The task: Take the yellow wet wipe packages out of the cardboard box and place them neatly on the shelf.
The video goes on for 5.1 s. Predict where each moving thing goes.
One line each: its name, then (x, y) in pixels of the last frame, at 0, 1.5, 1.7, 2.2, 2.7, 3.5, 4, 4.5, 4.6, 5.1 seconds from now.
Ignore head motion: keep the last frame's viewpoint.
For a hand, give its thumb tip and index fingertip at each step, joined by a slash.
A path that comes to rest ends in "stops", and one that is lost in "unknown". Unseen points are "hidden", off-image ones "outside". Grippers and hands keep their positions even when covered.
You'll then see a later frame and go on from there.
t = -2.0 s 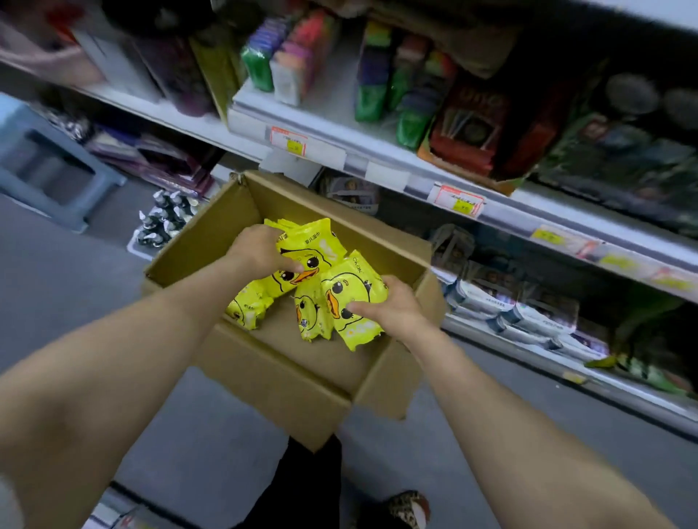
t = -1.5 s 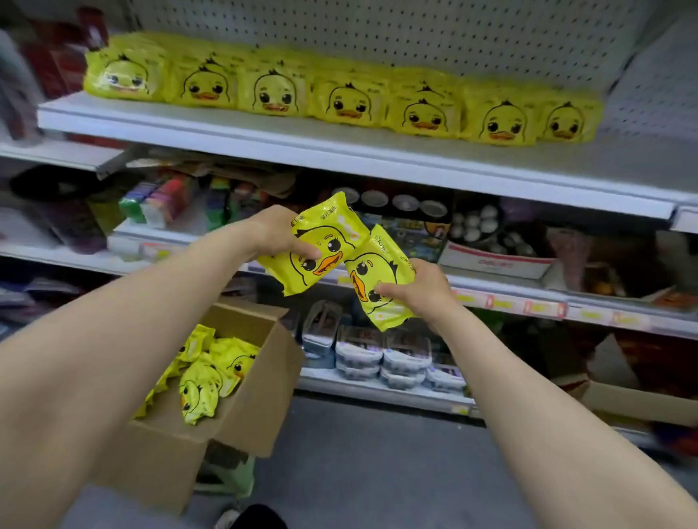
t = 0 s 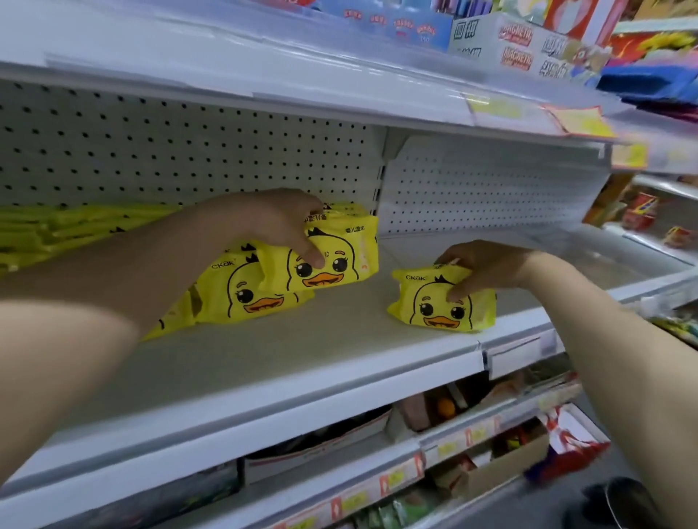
yellow duck wet wipe pack: (325, 253) (330, 261) (327, 256) (324, 257) (300, 249) stops
yellow duck wet wipe pack: (442, 300) (432, 296) (432, 296) (432, 296) (432, 296) (451, 284) (456, 288) (460, 298) (458, 299) (411, 284)
left hand: (332, 273)/(327, 229) (341, 240)/(339, 242) (347, 229)/(333, 226) (349, 252)/(331, 224) (417, 260)/(410, 251) (428, 270)/(434, 261) (444, 269)/(442, 265) (441, 267)/(446, 270) (440, 270)/(446, 270) (407, 298)/(391, 268)
right hand: (447, 298)/(436, 266) (397, 231)/(403, 229) (389, 228)/(394, 228) (379, 234)/(379, 218) (422, 251)/(419, 243) (462, 266)/(474, 258) (474, 273)/(484, 267) (476, 270)/(487, 269) (470, 275)/(484, 271) (423, 253)/(437, 252)

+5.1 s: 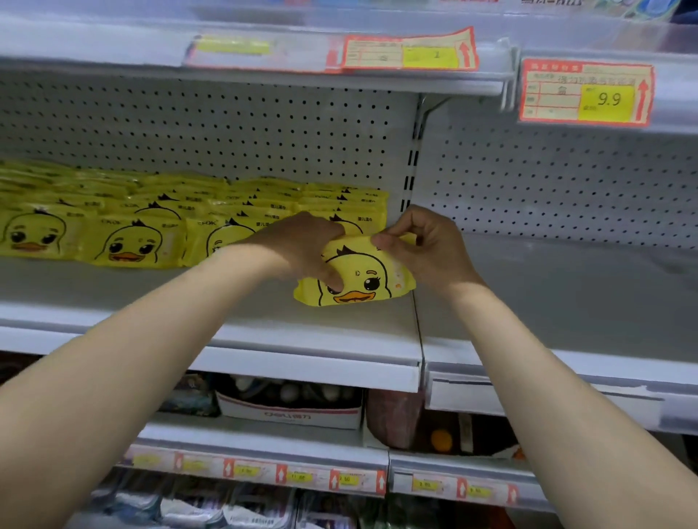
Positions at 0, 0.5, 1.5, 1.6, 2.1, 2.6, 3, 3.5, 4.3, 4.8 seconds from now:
yellow duck wet wipe pack: (356, 273) (334, 249) (338, 242) stops
left hand: (343, 286)/(339, 252) (325, 264)/(330, 228) (216, 383)/(199, 319) (156, 454)/(139, 388) outside outside outside outside outside outside
right hand: (374, 241)/(390, 243) (343, 265)/(350, 207) (261, 363)/(286, 294) (214, 427)/(237, 346) outside outside outside outside outside outside

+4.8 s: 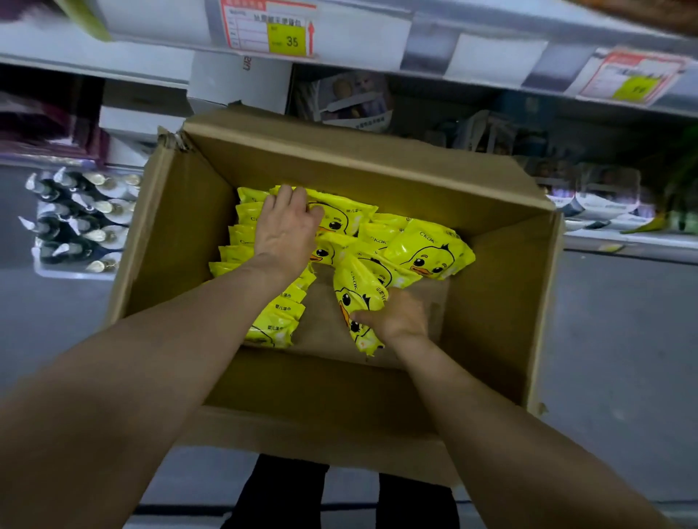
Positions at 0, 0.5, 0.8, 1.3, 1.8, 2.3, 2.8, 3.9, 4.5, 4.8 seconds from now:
yellow duck wet wipe pack: (325, 240) (415, 235) outside hidden hidden hidden hidden hidden outside outside
yellow duck wet wipe pack: (360, 300) (510, 325) outside hidden hidden hidden hidden hidden hidden hidden
left hand: (307, 242)/(307, 219) (442, 249)/(405, 199) outside unknown
right hand: (355, 311)/(383, 302) (491, 346)/(527, 306) outside unknown

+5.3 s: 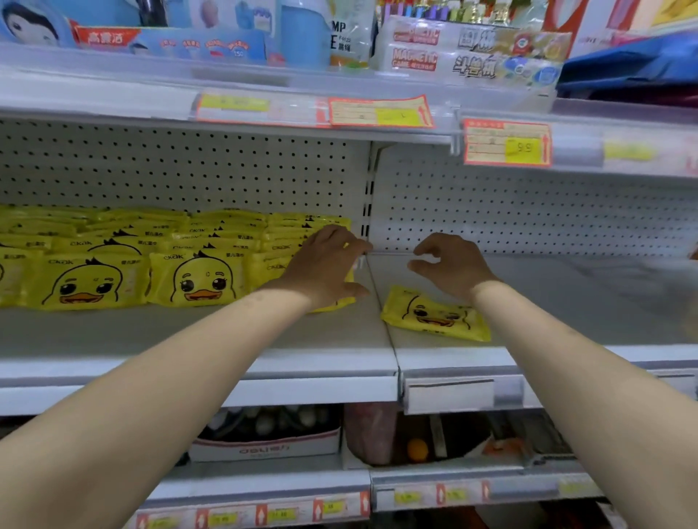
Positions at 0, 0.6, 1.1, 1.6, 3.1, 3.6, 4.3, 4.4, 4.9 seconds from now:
yellow duck wet wipe pack: (436, 314) (445, 318) (446, 305) (445, 312) (424, 285) (421, 250) (394, 248) (387, 249) (383, 242)
left hand: (368, 291)/(370, 241) (423, 306)/(417, 278) (417, 286)/(418, 272) (414, 282)/(411, 281) (421, 287)/(410, 267) (422, 251)/(415, 234) (385, 255)/(381, 229) (378, 254)/(374, 229) (368, 239)/(363, 210)
right hand: (410, 259)/(415, 252) (453, 309)/(456, 291) (460, 295)/(457, 279) (463, 287)/(468, 287) (448, 303)/(442, 268) (441, 261)/(444, 243) (406, 251)/(421, 215) (400, 253)/(415, 219) (393, 245)/(412, 216)

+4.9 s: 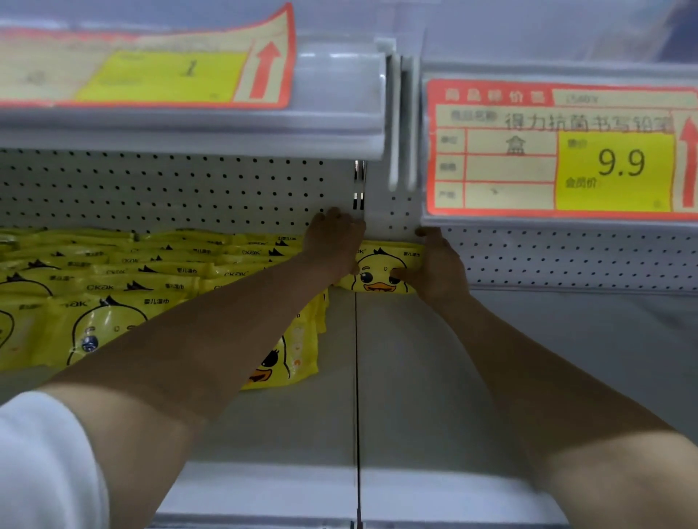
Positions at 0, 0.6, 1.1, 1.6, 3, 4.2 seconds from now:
left hand: (357, 269)/(353, 229) (366, 275)/(349, 231) (278, 383)/(250, 318) outside outside outside
right hand: (392, 275)/(420, 237) (404, 276)/(429, 232) (345, 355)/(355, 289) outside outside outside

